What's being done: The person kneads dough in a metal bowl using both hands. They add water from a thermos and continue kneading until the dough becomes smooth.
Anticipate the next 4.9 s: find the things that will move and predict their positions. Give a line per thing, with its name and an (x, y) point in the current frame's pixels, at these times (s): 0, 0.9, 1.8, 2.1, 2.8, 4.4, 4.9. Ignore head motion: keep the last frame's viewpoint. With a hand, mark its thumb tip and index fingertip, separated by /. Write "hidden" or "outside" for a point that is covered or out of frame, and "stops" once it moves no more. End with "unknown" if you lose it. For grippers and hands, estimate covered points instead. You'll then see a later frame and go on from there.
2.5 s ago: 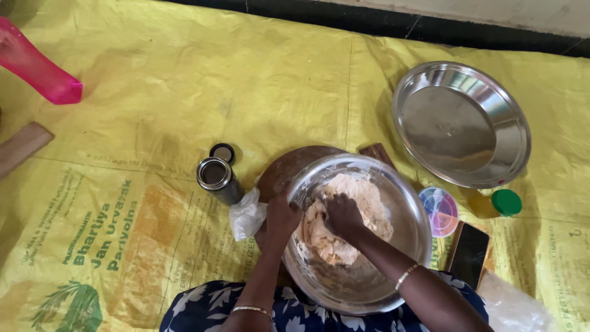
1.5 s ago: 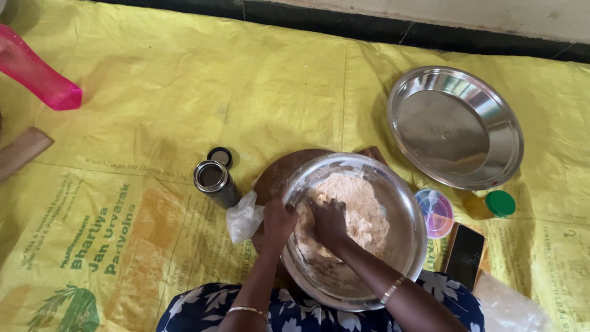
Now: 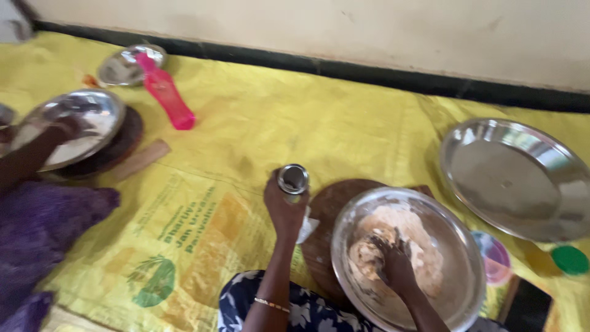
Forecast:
black steel thermos: (292, 185) (116, 310) (324, 208) (335, 209) (338, 207) outside outside
pale orange dough: (392, 251) (378, 240) (377, 251) stops
left hand: (306, 189)/(278, 170) (135, 292)/(91, 318) (349, 228)/(356, 196) (360, 233)/(377, 207) (368, 231)/(385, 212) outside outside
right hand: (380, 264)/(374, 237) (365, 255)/(356, 227) (386, 214)/(377, 211) (382, 223)/(373, 212) (384, 224)/(375, 215) (411, 220)/(409, 220) (414, 213)/(412, 203)

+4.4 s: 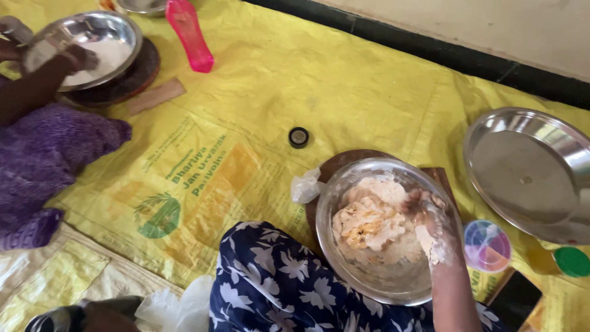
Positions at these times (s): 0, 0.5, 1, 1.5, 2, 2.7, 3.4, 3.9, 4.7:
steel mixing bowl with floury sides: (388, 231) (388, 231) (388, 231) (388, 231) (391, 231) (388, 214) (386, 206) (390, 212) (391, 213)
pale orange dough: (373, 219) (373, 219) (373, 219) (380, 215) (376, 227) (378, 199) (372, 212) (373, 212) (385, 200)
left hand: (108, 288)/(72, 321) (106, 293)/(73, 318) (110, 302)/(79, 322) (287, 191)/(276, 174) (354, 185)/(357, 164) (342, 179)/(342, 165) (339, 175)/(341, 150) (341, 180)/(340, 169) (344, 179)/(343, 162)
right hand: (422, 196)/(419, 196) (429, 188)/(429, 178) (419, 190)/(414, 184) (362, 204)/(379, 181) (366, 222)/(374, 197) (379, 222)/(394, 203) (367, 221)/(381, 205) (380, 216)/(387, 201) (381, 236)/(375, 213)

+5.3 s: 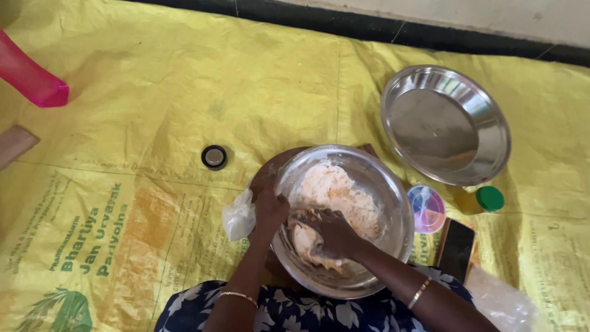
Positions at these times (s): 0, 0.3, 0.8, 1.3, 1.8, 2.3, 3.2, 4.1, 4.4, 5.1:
pale orange dough: (330, 214) (328, 211) (326, 221) (332, 227) (323, 204) (345, 218) (333, 209) (347, 233) (344, 232) (327, 213)
left hand: (281, 195)/(274, 175) (280, 199)/(274, 175) (283, 201)/(273, 178) (281, 202)/(274, 178) (281, 200)/(277, 180) (281, 199)/(276, 180) (282, 203)/(277, 180) (283, 204)/(277, 177) (282, 203)/(275, 177) (414, 210)/(424, 193)
right hand: (314, 253)/(298, 214) (301, 221)/(299, 190) (319, 209)/(335, 186) (350, 242)/(359, 207) (304, 215)/(305, 188) (353, 230)/(361, 208) (326, 196)/(340, 184) (371, 237)/(343, 209) (335, 250)/(312, 222) (311, 230)/(312, 204)

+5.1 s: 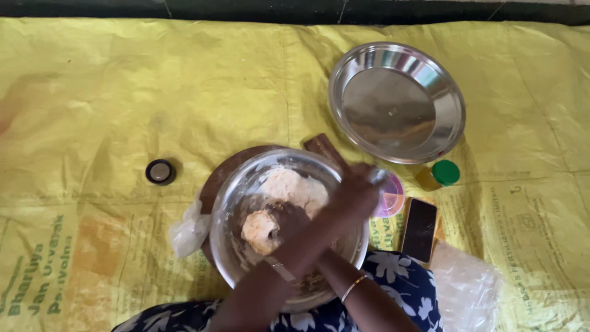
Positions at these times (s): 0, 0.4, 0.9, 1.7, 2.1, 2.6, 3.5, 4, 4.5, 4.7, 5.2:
pale orange dough: (273, 221) (276, 224) (267, 226) (289, 236) (288, 235) (276, 234) (277, 245) (277, 245) (277, 245) (275, 239) (282, 227)
small oil jar with green lid: (439, 175) (439, 175) (443, 179) (330, 132) (282, 130) (279, 122) (240, 198) (242, 198) (205, 148) (203, 148) (195, 169)
left hand: (368, 204)/(376, 185) (413, 199)/(418, 188) (449, 185)/(457, 176) (338, 145)/(334, 113) (285, 142)/(286, 114) (292, 130)/(278, 102) (261, 203)/(233, 168) (263, 203)/(234, 169) (223, 151)/(193, 128) (217, 151)/(194, 128) (251, 137)/(236, 117)
right hand: (270, 235)/(268, 208) (265, 237)/(261, 210) (256, 245)/(252, 215) (262, 235)/(261, 215) (267, 236)/(267, 211) (266, 240)/(263, 212) (354, 190)/(339, 177) (357, 186)/(342, 175) (324, 200)/(327, 187) (306, 204)/(304, 192) (301, 205)/(298, 190)

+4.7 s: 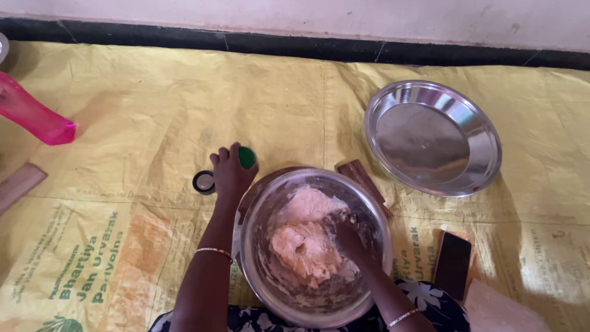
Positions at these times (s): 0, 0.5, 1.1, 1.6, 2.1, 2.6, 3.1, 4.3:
pale orange dough: (307, 247) (312, 239) (291, 235) (326, 241) (307, 240) (310, 240) (312, 246) (312, 238)
small oil jar with green lid: (243, 161) (232, 180) stops
wide empty steel basin: (432, 138) (432, 138) (420, 141) (375, 123) (330, 127) (310, 114) (303, 116) (303, 116)
left hand: (255, 165)/(237, 144) (285, 155)/(273, 136) (377, 165)/(374, 162) (334, 150)/(331, 150) (289, 161)/(289, 160) (287, 158)/(288, 157) (267, 219)/(259, 193) (259, 219)/(252, 198)
right hand: (332, 224)/(331, 212) (326, 224)/(324, 209) (329, 225)/(327, 209) (325, 225)/(323, 208) (324, 222)/(321, 205) (328, 219)/(325, 202) (327, 217)/(324, 206) (344, 243)/(339, 216)

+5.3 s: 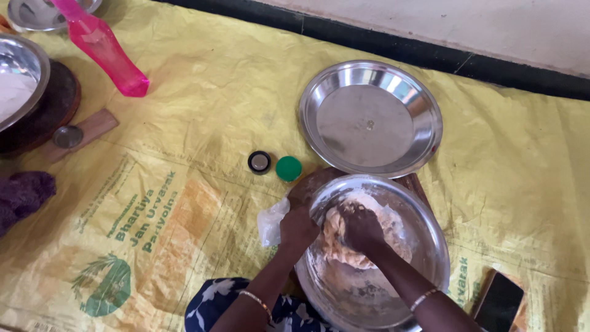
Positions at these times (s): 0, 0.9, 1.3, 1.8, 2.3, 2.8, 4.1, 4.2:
steel mixing bowl with floury sides: (372, 254) (379, 270) stops
pale orange dough: (355, 236) (367, 256) (367, 254) (370, 246) (358, 249) (363, 250) (358, 247) (358, 246)
small oil jar with green lid: (289, 170) (289, 170) (294, 171) hidden hidden hidden (192, 303) (192, 303)
left hand: (313, 223)/(309, 201) (300, 188)/(295, 165) (300, 181)/(296, 159) (296, 182)/(295, 179) (263, 214)/(260, 201) (299, 225)/(296, 216) (327, 220)/(323, 198) (326, 220)/(323, 199)
right hand: (345, 229)/(341, 205) (390, 281)/(368, 248) (368, 267)/(360, 245) (409, 257)/(414, 245) (364, 241)/(372, 219) (368, 245)/(375, 222) (349, 245)/(363, 213) (348, 242)/(362, 211)

